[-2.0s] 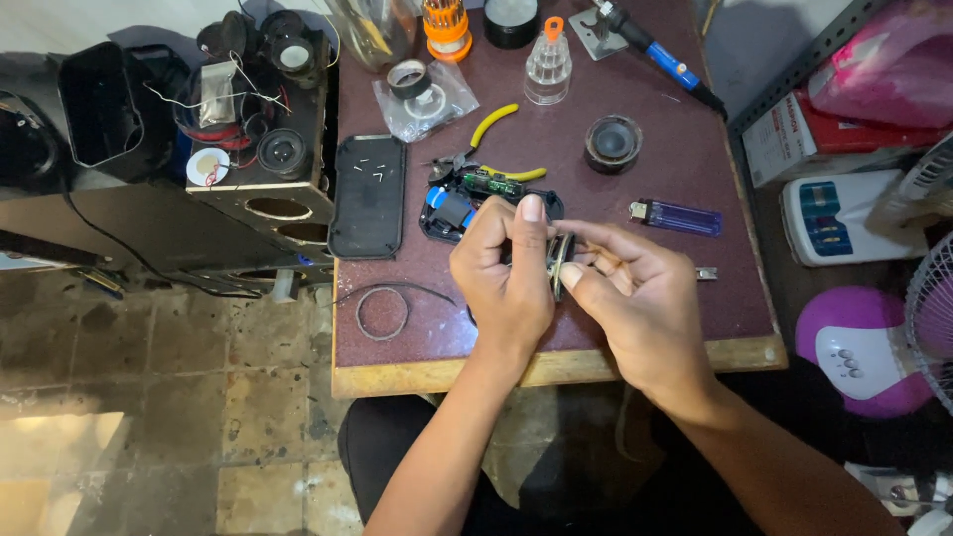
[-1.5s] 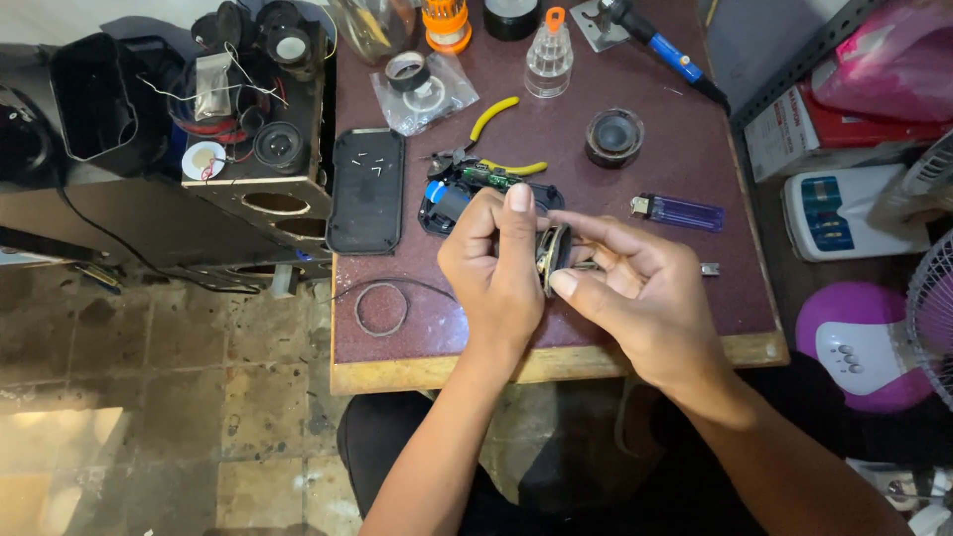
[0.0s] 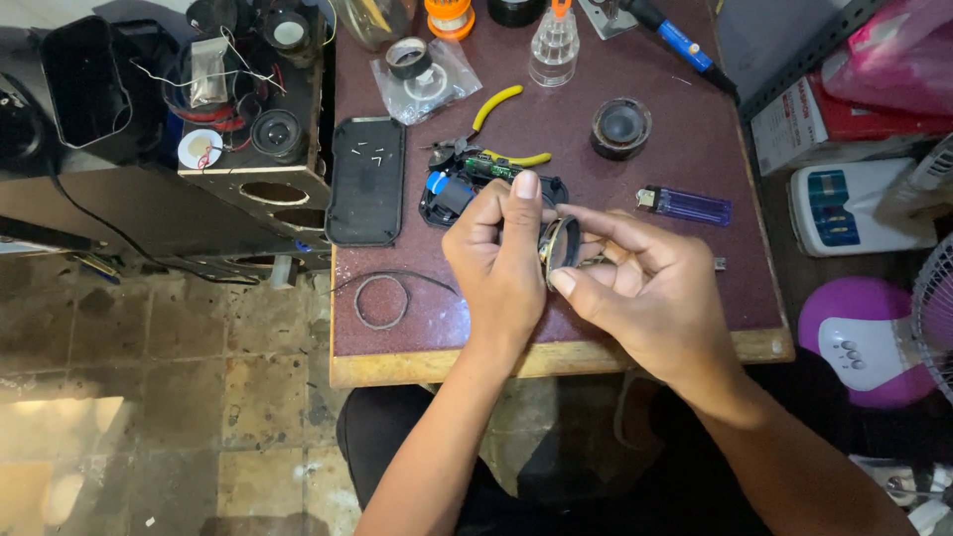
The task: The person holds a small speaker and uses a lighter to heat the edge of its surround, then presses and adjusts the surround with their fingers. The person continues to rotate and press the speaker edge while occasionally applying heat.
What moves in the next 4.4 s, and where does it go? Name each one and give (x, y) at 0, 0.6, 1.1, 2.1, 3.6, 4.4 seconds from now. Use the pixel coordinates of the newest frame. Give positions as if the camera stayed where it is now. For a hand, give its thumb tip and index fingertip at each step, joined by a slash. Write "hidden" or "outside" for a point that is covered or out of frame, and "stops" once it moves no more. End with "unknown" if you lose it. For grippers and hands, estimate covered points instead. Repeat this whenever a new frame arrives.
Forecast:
small round speaker with silver cone and white wires: (557, 249) (557, 252) (559, 249) (601, 221) (618, 212) (593, 215)
left hand: (523, 181)/(538, 235) (525, 183)/(539, 238) (526, 182)/(529, 242) (566, 189)/(596, 182) (595, 199)/(607, 187) (561, 186)/(583, 180)
right hand: (558, 280)/(561, 210) (560, 280)/(558, 213) (560, 275)/(562, 211) (553, 244)/(635, 188) (657, 193)/(644, 182) (638, 192)/(580, 178)

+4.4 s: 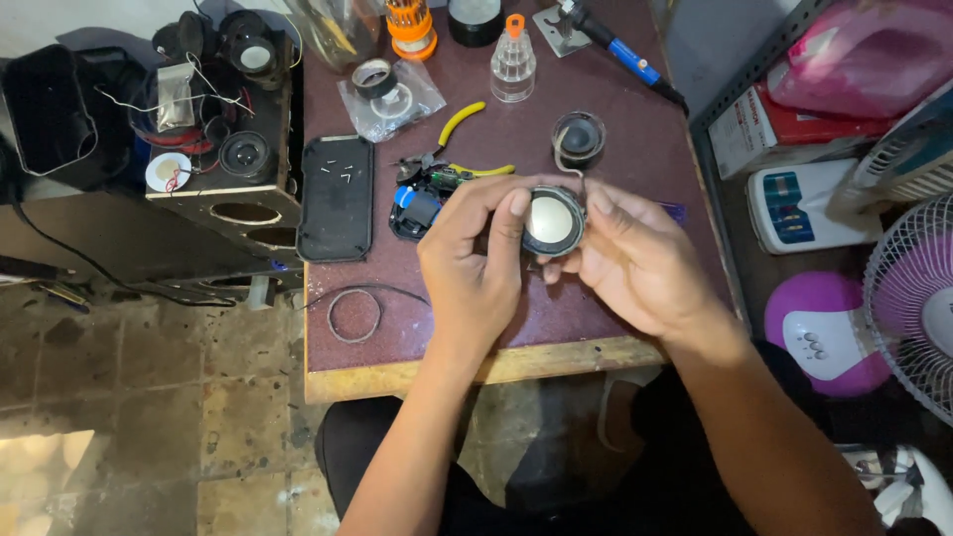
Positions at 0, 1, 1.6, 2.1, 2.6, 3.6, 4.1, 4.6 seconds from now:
small round speaker with silver cone and white wires: (551, 222) (569, 190) (577, 191) (579, 196) (574, 194) (575, 198) (580, 192) (578, 202)
left hand: (516, 195)/(539, 190) (555, 220)/(555, 211) (558, 225)/(558, 232) (559, 231)/(560, 233) (560, 223)/(564, 211) (550, 231)/(554, 235) (554, 223)/(559, 213) (552, 232)/(552, 232)
right hand: (591, 198)/(539, 188) (584, 205)/(569, 157) (583, 213)/(578, 163) (587, 216)/(589, 167) (584, 216)/(580, 165) (580, 225)/(588, 170) (586, 217)/(594, 164) (580, 230)/(588, 174)

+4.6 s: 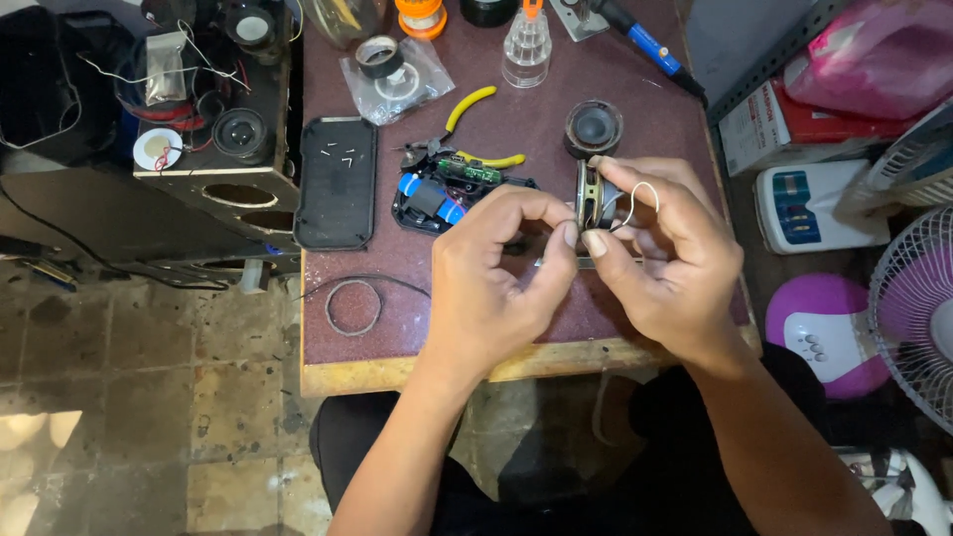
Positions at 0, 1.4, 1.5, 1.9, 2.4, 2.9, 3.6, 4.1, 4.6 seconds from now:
small round speaker with silver cone and white wires: (594, 199) (598, 185) (593, 188) (580, 191) (574, 205) (559, 207) (530, 191) (538, 201) (554, 214)
purple lighter: hidden hidden hidden hidden (711, 210) (711, 210) (657, 205) (696, 154) (686, 225)
left hand: (566, 231)/(566, 231) (573, 229)/(569, 199) (581, 232)/(570, 198) (572, 237)/(567, 196) (603, 250)/(576, 155) (589, 257)/(556, 161) (560, 236)/(523, 135) (568, 250)/(534, 142) (573, 255)/(562, 163)
right hand: (594, 229)/(606, 169) (617, 206)/(621, 144) (610, 209)/(610, 148) (600, 216)/(597, 155) (620, 221)/(583, 169) (589, 225)/(579, 217) (622, 220)/(626, 187) (678, 179)/(691, 135) (659, 225)/(652, 200)

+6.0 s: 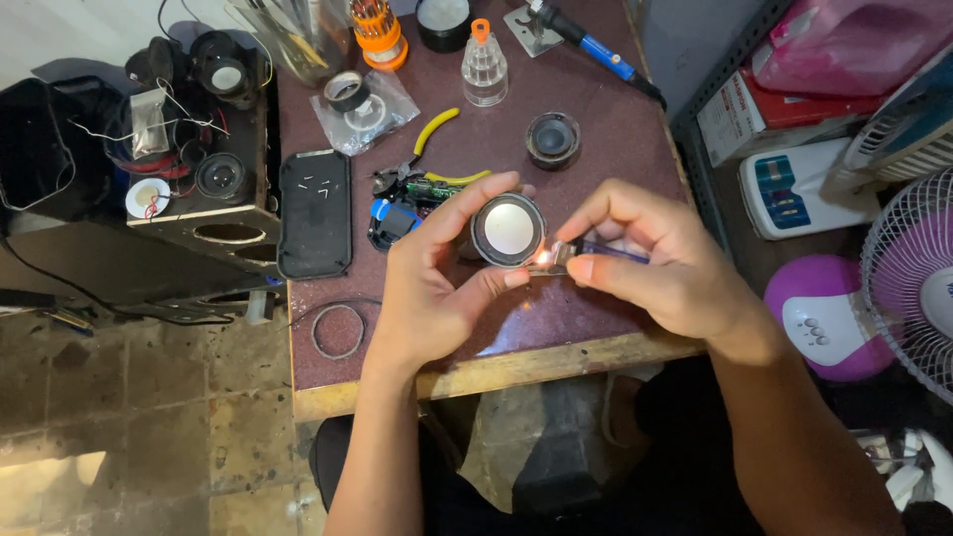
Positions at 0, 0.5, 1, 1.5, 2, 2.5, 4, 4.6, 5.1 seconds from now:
small round speaker with silver cone and white wires: (508, 229) (510, 233) (509, 233) (513, 234) (498, 220) (503, 223) (534, 202) stops
purple lighter: (599, 253) (605, 239) (601, 248) (606, 236) (622, 188) (599, 227) hidden hidden hidden
left hand: (530, 270)/(509, 181) (530, 272)/(520, 187) (524, 270)/(518, 191) (528, 270)/(525, 193) (526, 261)/(494, 177) (532, 268)/(501, 184) (523, 236)/(525, 244) (527, 237)/(531, 238) (523, 243)/(522, 248)
right hand: (568, 268)/(562, 242) (582, 247)/(576, 224) (572, 257)/(568, 240) (584, 247)/(578, 225) (601, 200)/(595, 171) (580, 237)/(563, 176) (554, 218)/(547, 173) stops

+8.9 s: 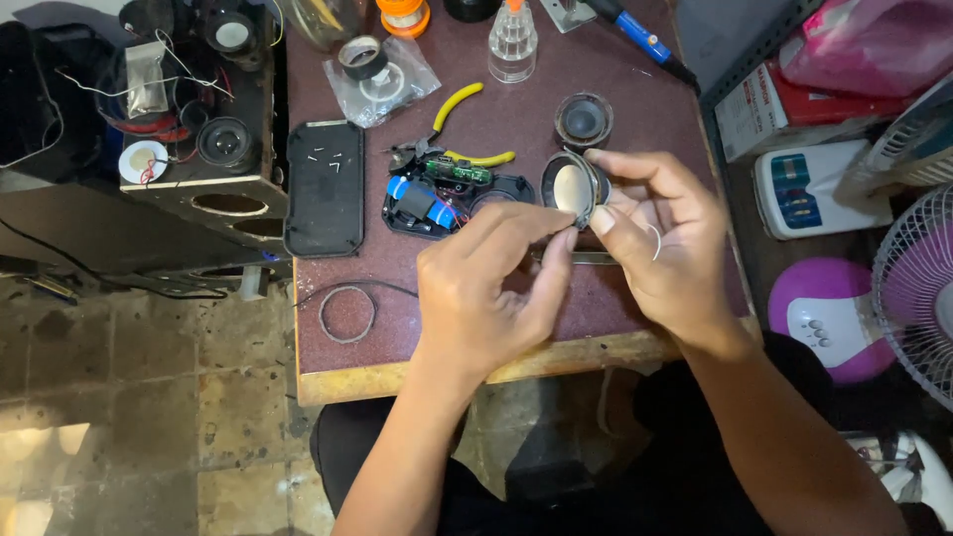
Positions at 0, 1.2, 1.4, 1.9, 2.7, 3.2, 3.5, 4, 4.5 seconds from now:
small round speaker with silver cone and white wires: (575, 188) (569, 193) (569, 194) (573, 193) (577, 186) (574, 189) (576, 194) (577, 192) (559, 200)
left hand: (564, 231)/(569, 224) (567, 228)/(572, 229) (562, 230)/(567, 235) (563, 230)/(563, 233) (565, 225)/(567, 214) (563, 226)/(565, 222) (559, 236)/(563, 230) (562, 232)/(561, 233) (589, 246)/(543, 144)
right hand: (594, 211)/(597, 158) (584, 222)/(590, 170) (581, 225)/(589, 169) (589, 222)/(596, 173) (587, 218)/(602, 162) (581, 224)/(597, 168) (584, 229)/(595, 176) (582, 226)/(598, 175) (582, 222)/(585, 174)

